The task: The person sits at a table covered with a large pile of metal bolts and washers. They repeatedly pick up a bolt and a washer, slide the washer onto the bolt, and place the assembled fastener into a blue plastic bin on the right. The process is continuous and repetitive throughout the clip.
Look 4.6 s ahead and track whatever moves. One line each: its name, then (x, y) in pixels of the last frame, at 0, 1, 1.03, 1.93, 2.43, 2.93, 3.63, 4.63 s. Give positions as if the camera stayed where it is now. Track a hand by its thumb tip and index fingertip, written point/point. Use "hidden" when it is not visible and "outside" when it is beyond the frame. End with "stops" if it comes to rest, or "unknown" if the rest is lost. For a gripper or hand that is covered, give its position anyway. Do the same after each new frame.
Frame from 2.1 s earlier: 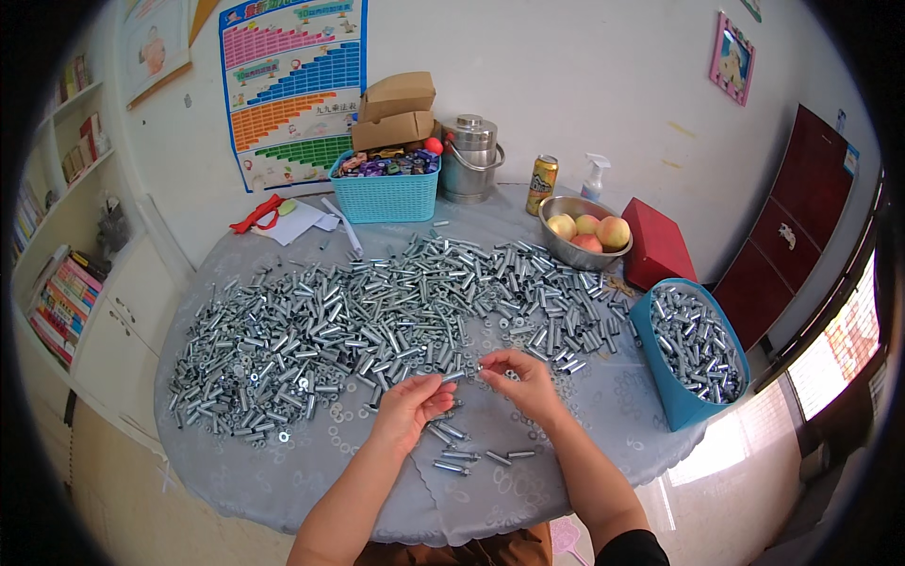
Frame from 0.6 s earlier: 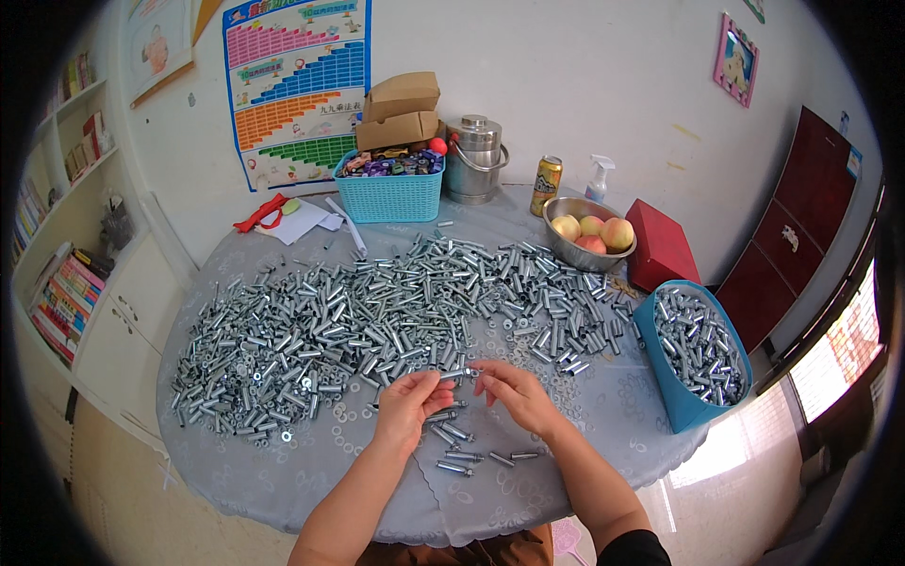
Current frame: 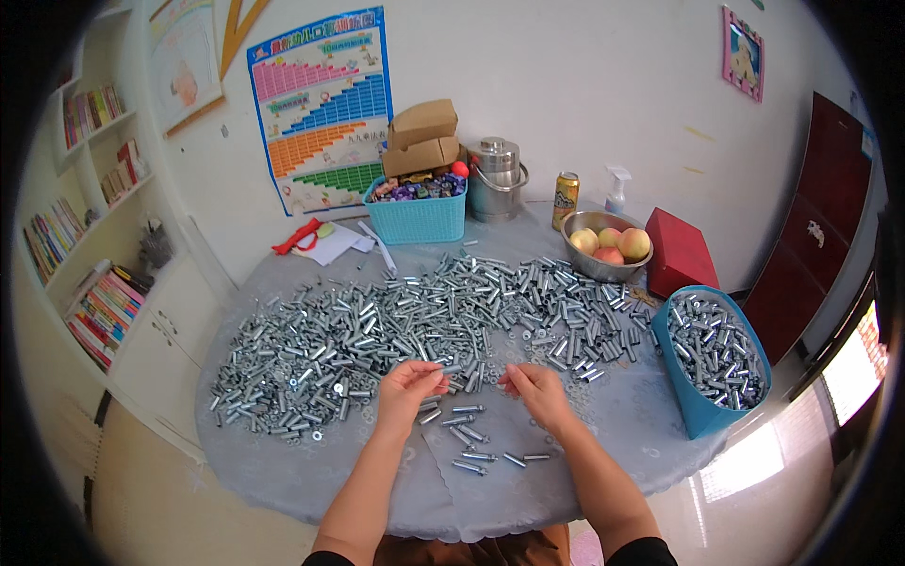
silver expansion bolt: (448, 369) (428, 417) (429, 416) hidden hidden hidden hidden hidden
silver metal sleeve: hidden (482, 382) (484, 383) (492, 378) (470, 379) (471, 380) (463, 385) (466, 373)
left hand: (437, 373)/(439, 367) (427, 423)/(425, 415) (427, 422)/(425, 413) (467, 393)/(467, 381) (465, 386)/(459, 376) (464, 387)/(458, 371) (453, 382)/(451, 368) (448, 380)/(454, 379)
right hand: (510, 366)/(501, 382) (491, 381)/(483, 369) (493, 380)/(485, 370) (513, 380)/(511, 371) (511, 381)/(510, 374) (505, 391)/(511, 384) (489, 391)/(493, 385) (503, 390)/(506, 383)

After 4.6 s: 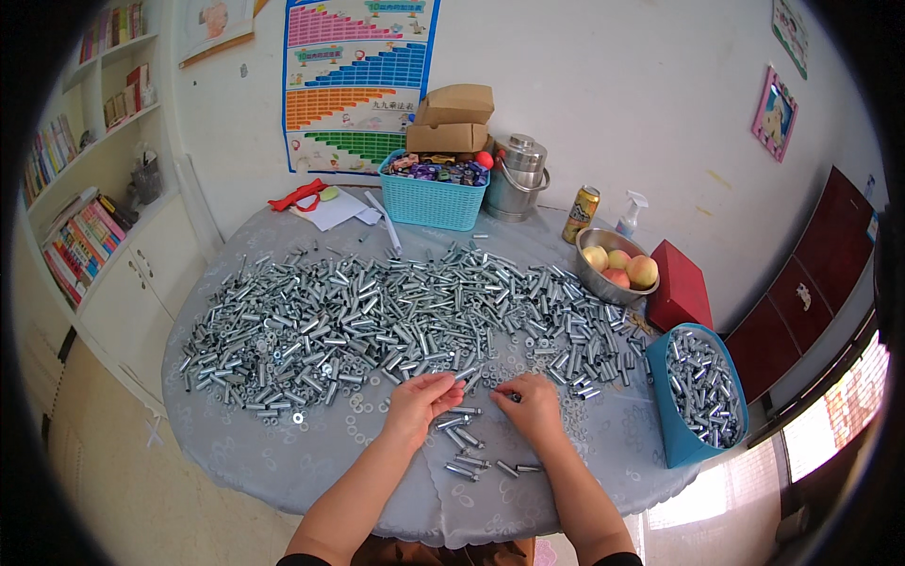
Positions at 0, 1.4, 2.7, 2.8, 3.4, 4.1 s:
silver expansion bolt: (465, 375) (472, 381) (478, 388) (478, 388) (473, 384) (486, 403)
silver metal sleeve: (468, 374) (474, 380) (480, 388) (480, 388) (474, 384) (487, 403)
left hand: (448, 378)/(453, 378) (454, 384)/(459, 383) (458, 386)/(462, 386) (458, 387)/(462, 386) (455, 384)/(458, 383) (472, 406)/(474, 401)
right hand: (499, 395)/(503, 389) (493, 387)/(496, 376) (505, 383)/(495, 383) (505, 382)/(495, 380) (506, 384)/(492, 395) (578, 350)/(551, 361)

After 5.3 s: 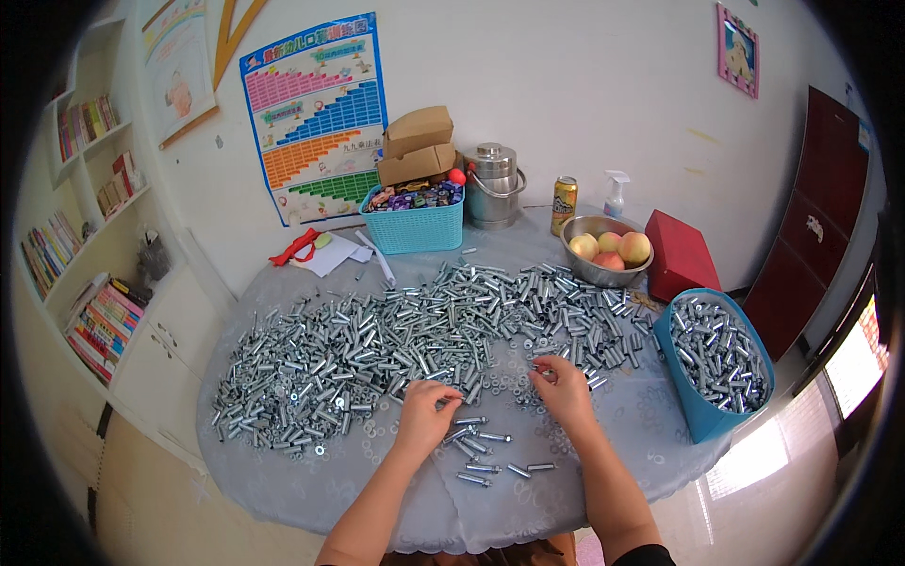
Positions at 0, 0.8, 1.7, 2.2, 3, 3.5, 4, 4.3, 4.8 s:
silver expansion bolt: (447, 402) hidden hidden hidden (472, 420) (472, 420) (472, 420) hidden hidden
silver expansion bolt: hidden hidden (471, 388) (489, 396) (477, 384) (476, 385) (485, 391) (485, 392) (492, 392)
silver metal sleeve: (542, 372) (538, 369) (505, 399) (505, 399) (480, 384) (479, 385) (486, 391) stops
left hand: (459, 403)/(458, 395) (476, 388)/(469, 384) (472, 389)/(469, 386) (490, 401)/(487, 387) (461, 386)/(461, 382) (461, 387)/(460, 382) (466, 391)/(468, 387) (469, 392)/(470, 390) (474, 395)/(476, 395)
right hand: (533, 375)/(538, 363) (530, 373)/(533, 359) (505, 405)/(500, 363) (504, 405)/(497, 365) (551, 398)/(552, 392) (557, 421)/(559, 410) (548, 400)/(549, 395) (543, 392)/(544, 387) (515, 391)/(514, 386)

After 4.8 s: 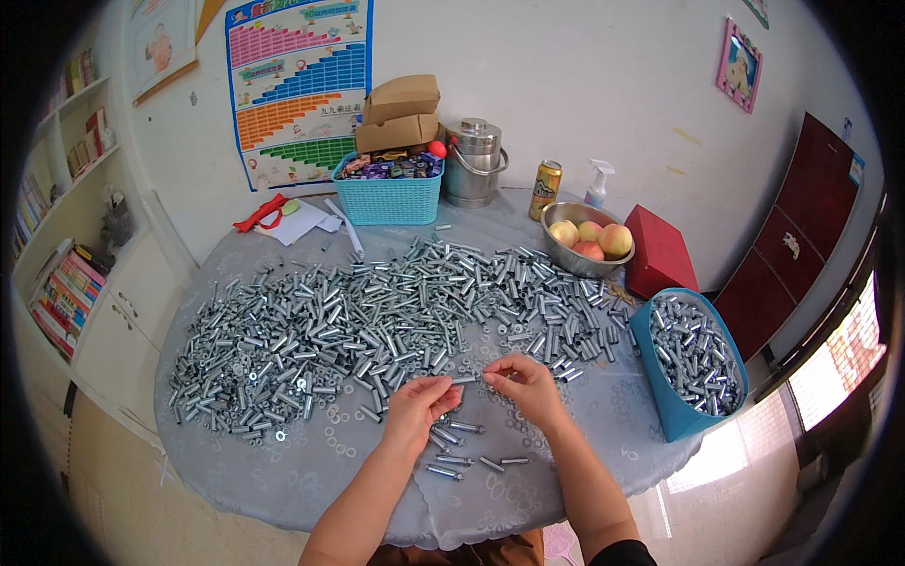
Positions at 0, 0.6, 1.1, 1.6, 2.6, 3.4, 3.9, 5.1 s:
silver expansion bolt: (464, 379) (464, 375) (456, 370) (467, 378) (463, 377) (462, 377) (459, 374) (430, 393)
silver metal sleeve: (464, 379) (465, 373) (457, 369) (468, 377) (464, 377) (463, 377) (460, 374) (434, 394)
left hand: (444, 382)/(446, 382) (446, 380)/(447, 377) (438, 376)/(440, 373) (446, 381)/(451, 381) (445, 380)/(449, 380) (445, 380)/(447, 378) (442, 378)/(444, 376) (415, 394)/(415, 387)
right hand: (488, 379)/(487, 373) (488, 377)/(487, 368) (486, 393)/(487, 384) (484, 380)/(483, 370) (499, 377)/(501, 365) (497, 371)/(488, 382) (499, 367)/(482, 371) (538, 362)/(540, 354)

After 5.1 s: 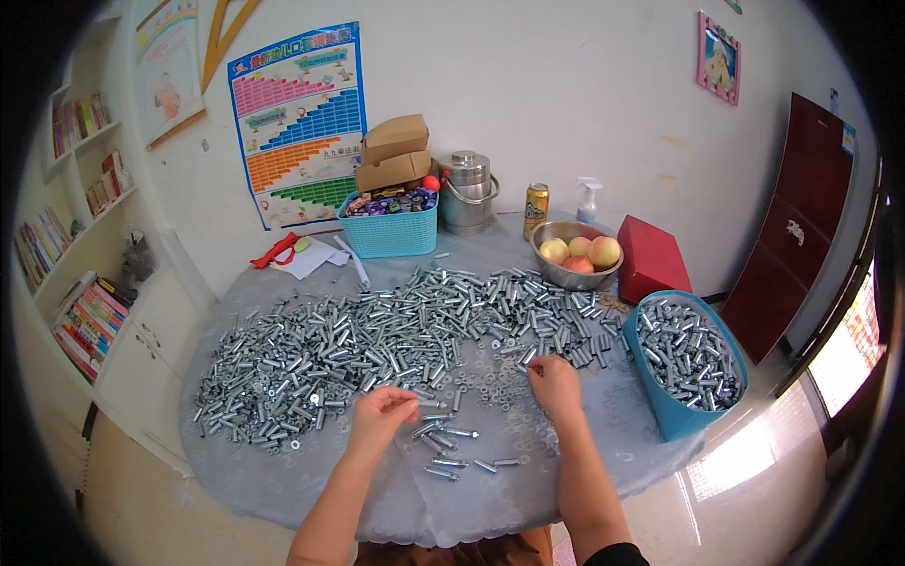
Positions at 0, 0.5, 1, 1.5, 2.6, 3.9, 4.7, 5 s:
silver expansion bolt: (430, 403) (400, 454) (400, 454) (400, 454) hidden hidden hidden hidden
silver expansion bolt: hidden hidden (437, 372) (443, 360) (441, 395) (448, 403) (452, 405) (462, 392)
silver metal sleeve: (431, 403) (399, 454) (399, 454) hidden hidden hidden hidden hidden
silver metal sleeve: (525, 369) (515, 374) (513, 370) (502, 363) (443, 395) (448, 403) (452, 405) (465, 392)
small metal washer: hidden hidden hidden hidden (501, 388) (460, 400) (462, 402) hidden
left hand: (414, 403)/(414, 398) (394, 440)/(391, 434) (442, 363)/(435, 363) (443, 347)/(441, 345) (430, 385)/(440, 391) (438, 389)/(449, 399) (442, 391)/(452, 402) (452, 393)/(458, 392)
right hand: (532, 373)/(535, 366) (517, 381)/(520, 370) (514, 376)/(517, 367) (506, 370)/(505, 363) (504, 393)/(506, 386) (467, 397)/(465, 394) (464, 408)/(468, 396) (480, 392)/(484, 384)

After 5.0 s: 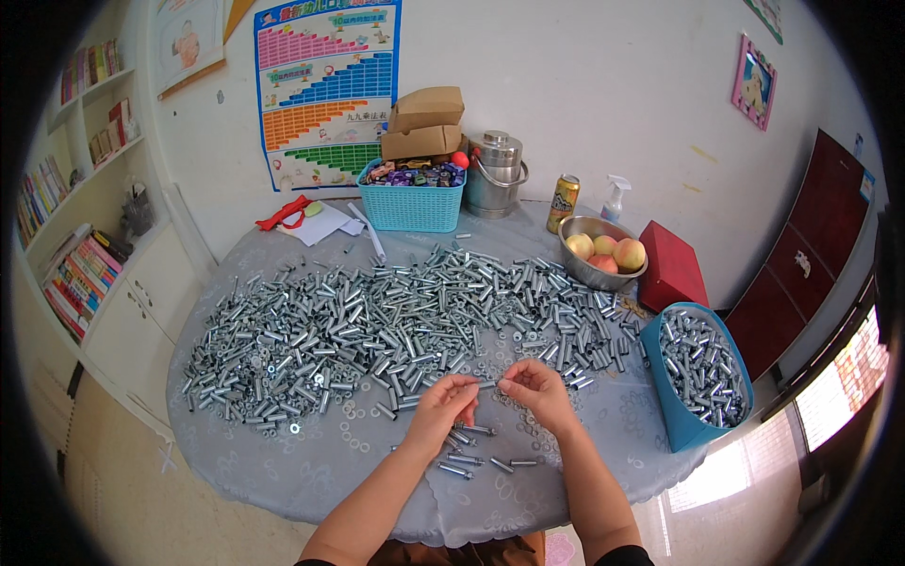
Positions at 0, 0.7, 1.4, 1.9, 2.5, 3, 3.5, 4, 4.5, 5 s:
left hand: (474, 386)/(478, 384) (460, 381)/(468, 379) (462, 382)/(470, 384) (455, 380)/(465, 385) (467, 388)/(476, 392) (463, 385)/(469, 392) (467, 389)/(473, 395) (464, 386)/(473, 396) (458, 382)/(469, 390) (465, 387)/(472, 393)
right hand: (502, 387)/(506, 379) (524, 387)/(523, 380) (507, 406)/(514, 397) (512, 404)/(513, 394) (512, 377)/(508, 370) (518, 373)/(517, 368) (507, 381)/(500, 376) (509, 391)/(515, 383) (507, 394)/(512, 384) (502, 387)/(504, 378)

